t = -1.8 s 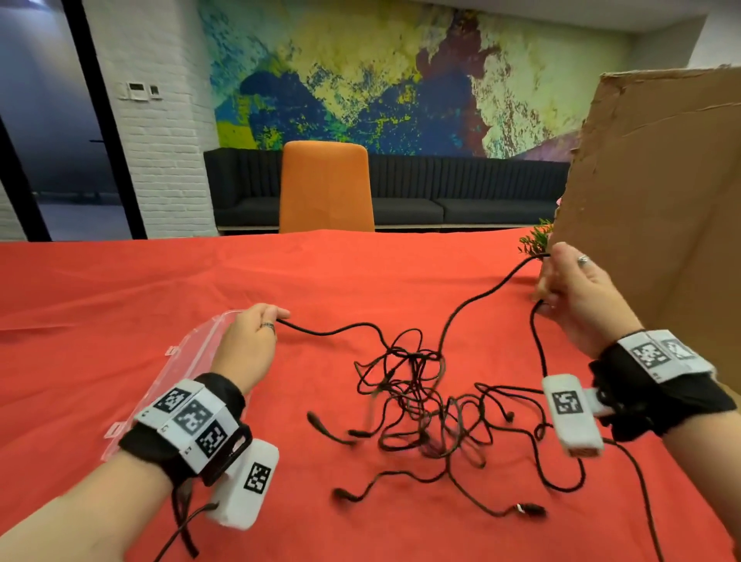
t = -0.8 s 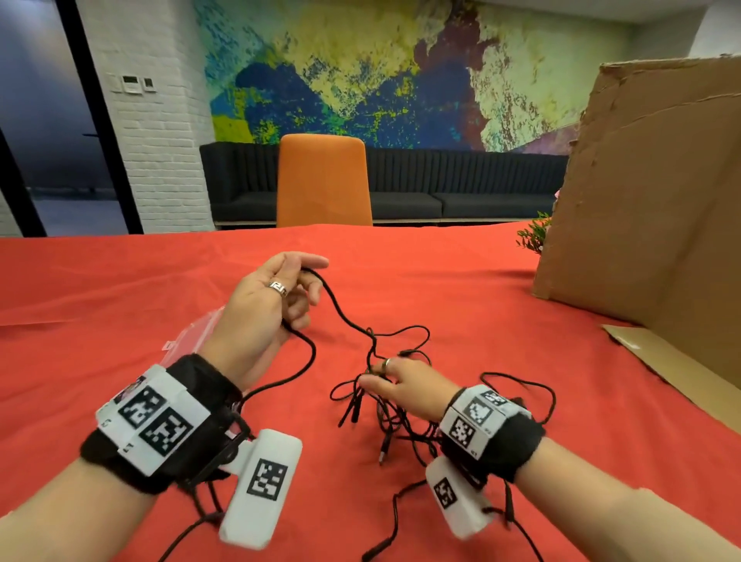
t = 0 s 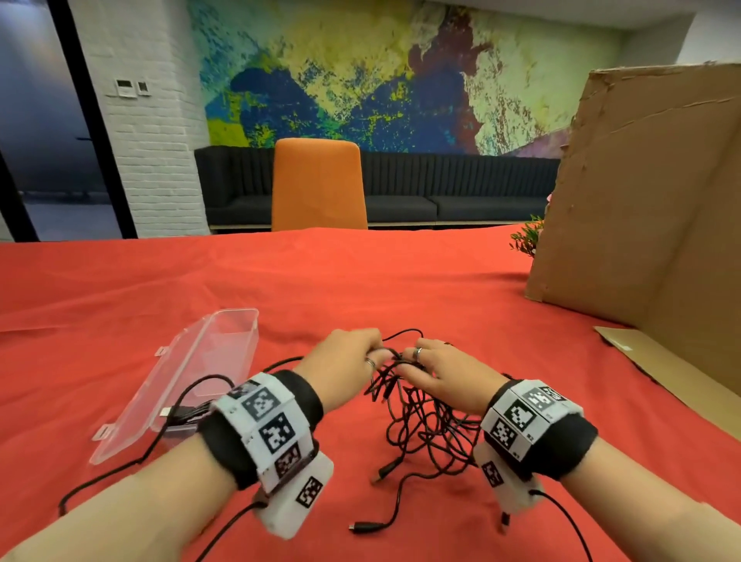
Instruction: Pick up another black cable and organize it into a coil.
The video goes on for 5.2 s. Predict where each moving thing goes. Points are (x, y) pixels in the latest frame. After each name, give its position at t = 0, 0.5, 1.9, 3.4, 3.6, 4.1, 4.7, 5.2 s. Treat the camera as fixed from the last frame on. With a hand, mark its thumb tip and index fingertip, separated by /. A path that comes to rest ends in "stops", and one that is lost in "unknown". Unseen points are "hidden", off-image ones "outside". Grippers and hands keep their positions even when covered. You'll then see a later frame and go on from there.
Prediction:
thick black cable: (289, 362) (258, 246) (298, 287) (298, 338) (283, 336) (357, 431) (394, 407) hidden
tangled black cable bundle: (426, 419) (452, 404) (461, 405) (435, 407) (442, 397) (441, 390) (432, 400) (421, 420)
left hand: (391, 348)/(379, 356) (193, 224)/(205, 241) (235, 248)/(252, 268) (252, 263)/(265, 277) (212, 246)/(230, 263) (353, 367)/(344, 374) (376, 334)/(384, 356) (322, 294)/(339, 308)
right hand: (395, 369)/(406, 378) (457, 366)/(469, 377) (488, 367)/(494, 375) (451, 369)/(465, 380) (461, 357)/(472, 371) (447, 357)/(450, 354) (430, 361)/(435, 355) (438, 419)/(436, 414)

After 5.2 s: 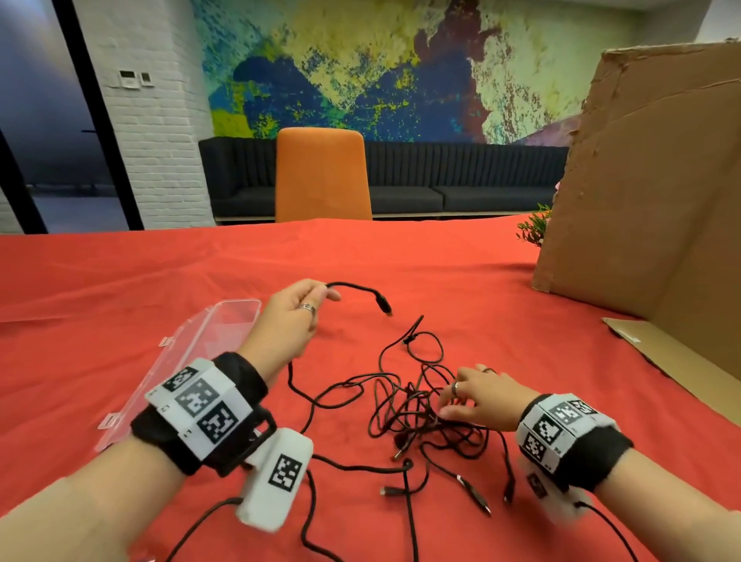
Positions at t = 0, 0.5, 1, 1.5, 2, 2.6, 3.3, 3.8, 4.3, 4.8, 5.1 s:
thick black cable: hidden (221, 436) (219, 466) (240, 459) (345, 356) (337, 230) (340, 291) stops
thin black cable: hidden hidden hidden hidden hidden hidden hidden hidden (395, 365) (394, 389) (401, 406)
tangled black cable bundle: (423, 411) (465, 388) (465, 388) (465, 388) (465, 388) (465, 388) (463, 374) (459, 375) (474, 403) (472, 402) (467, 408)
left hand: (322, 284)/(340, 298) (259, 286)/(274, 300) (224, 411)/(208, 423) (293, 399)/(311, 393) (351, 342)/(341, 353) (345, 254)/(334, 260) (349, 326)/(365, 308) (398, 322)/(379, 344) (368, 318)/(386, 318) (379, 342)/(381, 326) (450, 344)/(442, 366)
right hand: (440, 411)/(439, 405) (471, 338)/(469, 330) (316, 500)/(319, 458) (345, 436)/(346, 450) (402, 344)/(404, 361) (448, 384)/(455, 350) (417, 396)/(435, 382) (433, 366)/(435, 364) (453, 378)/(445, 378) (468, 358)/(463, 352) (459, 342)/(456, 336)

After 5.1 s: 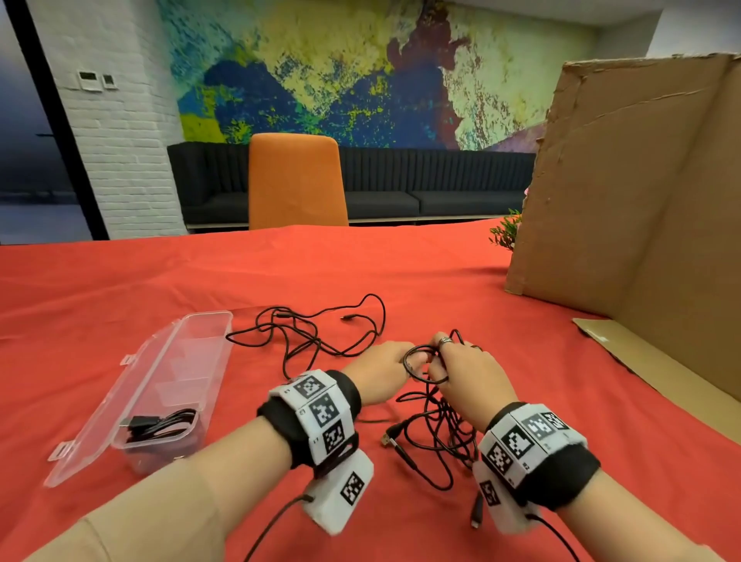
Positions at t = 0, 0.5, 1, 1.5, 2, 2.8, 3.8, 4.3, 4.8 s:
thin black cable: (376, 419) (328, 269) (372, 240) (368, 348) (426, 294) (336, 383) (341, 430) stops
long black USB cable: hidden hidden hidden hidden hidden hidden (414, 263) (413, 306) (468, 300)
tangled black cable bundle: (440, 423) (465, 405) (430, 417) (449, 422) (456, 430) (488, 429) (461, 459) (488, 417) (484, 417)
left hand: (425, 353)/(417, 376) (308, 246)/(303, 269) (356, 218)/(354, 252) (359, 330)/(359, 326) (414, 269)/(410, 295) (320, 282)/(327, 299) (383, 226)/(385, 255) (312, 256)/(324, 271) (467, 302)/(449, 301)
right hand: (433, 351)/(431, 344) (517, 416)/(482, 382) (387, 373)/(384, 348) (422, 338)/(403, 315) (421, 344)/(427, 347) (453, 370)/(456, 360) (446, 340)/(467, 364) (497, 302)/(508, 328) (464, 293)/(486, 314)

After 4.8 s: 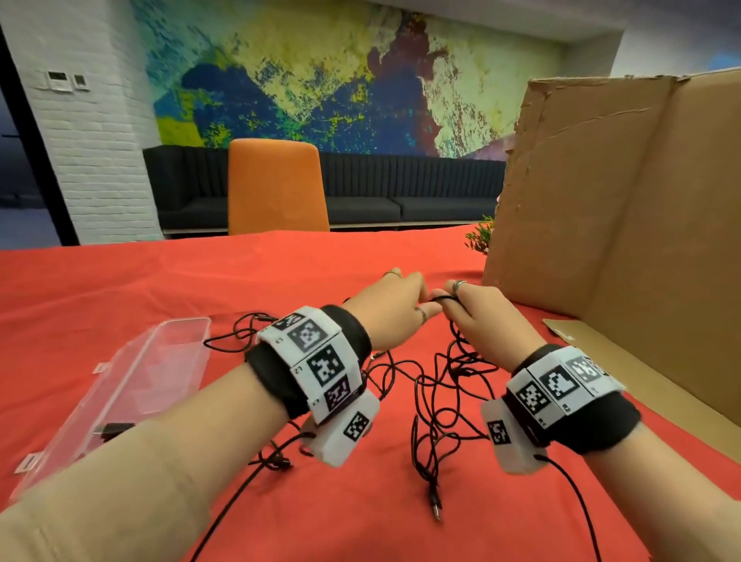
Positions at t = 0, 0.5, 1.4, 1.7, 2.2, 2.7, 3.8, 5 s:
long black USB cable: (438, 301) (376, 265) (322, 393) (333, 435) (363, 345) (394, 366) (350, 280) (410, 320)
tangled black cable bundle: (442, 406) (433, 409) (461, 420) (471, 431) (456, 433) (441, 417) (497, 407) (425, 433)
left hand: (437, 304)/(421, 303) (343, 186)/(342, 213) (279, 265)/(271, 293) (314, 345)/(298, 369) (361, 281)/(340, 310) (390, 337)/(379, 325) (288, 229)/(273, 254) (393, 286)/(399, 313)
right hand: (434, 295)/(454, 314) (431, 346)/(438, 361) (444, 360)/(439, 368) (432, 364)/(412, 353) (416, 362)/(437, 373) (431, 347)/(443, 353) (494, 376)/(499, 377) (403, 398)/(404, 408)

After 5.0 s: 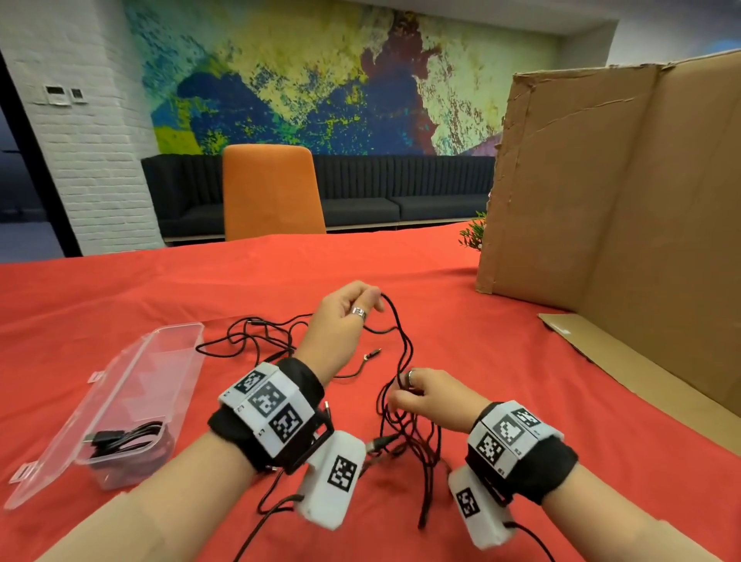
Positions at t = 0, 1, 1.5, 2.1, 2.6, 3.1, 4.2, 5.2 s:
long black USB cable: (394, 319) (312, 365) (301, 411) (289, 419) (277, 394) (265, 389) (263, 366) (274, 414)
tangled black cable bundle: (411, 431) (449, 399) stops
left hand: (374, 285)/(380, 312) (260, 288)/(278, 307) (271, 330)/(274, 358) (302, 401)/(319, 388) (299, 348)/(312, 369) (292, 343)/(293, 357) (290, 316)/(269, 324) (323, 360)/(315, 374)
right hand: (390, 397)/(392, 407) (336, 375)/(334, 397) (323, 399)/(320, 408) (289, 404)/(299, 395) (278, 424)/(263, 435) (303, 411)/(319, 406) (268, 422)/(283, 413) (287, 410)/(315, 406)

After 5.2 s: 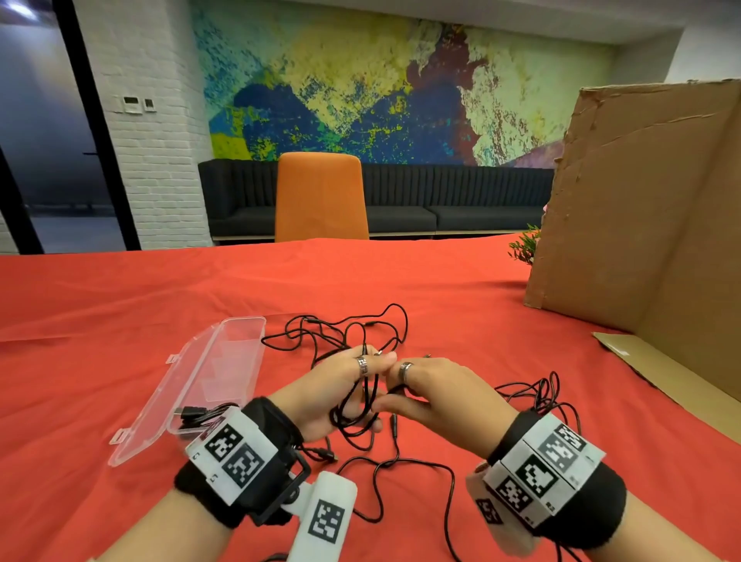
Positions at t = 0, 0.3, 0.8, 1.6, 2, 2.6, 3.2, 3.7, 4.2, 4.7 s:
long black USB cable: (357, 403) (342, 372) (355, 367) (328, 337) (374, 395) (368, 361) (355, 359) (341, 364) (341, 351) (328, 353)
left hand: (404, 357)/(394, 370) (379, 351)/(382, 348) (391, 343)/(384, 342) (363, 313)/(331, 310) (422, 387)/(405, 386) (402, 345)/(385, 347) (398, 364)/(382, 368) (383, 347)/(362, 351) (383, 355)/(377, 327) (356, 324)/(354, 337)
right hand: (369, 401)/(394, 400) (419, 362)/(429, 371) (413, 359)/(418, 339) (381, 437)/(411, 462) (396, 396)/(410, 386) (377, 386)/(392, 417) (389, 375)/(406, 399) (399, 352)/(393, 374) (344, 400)/(357, 430) (383, 416)/(408, 435)

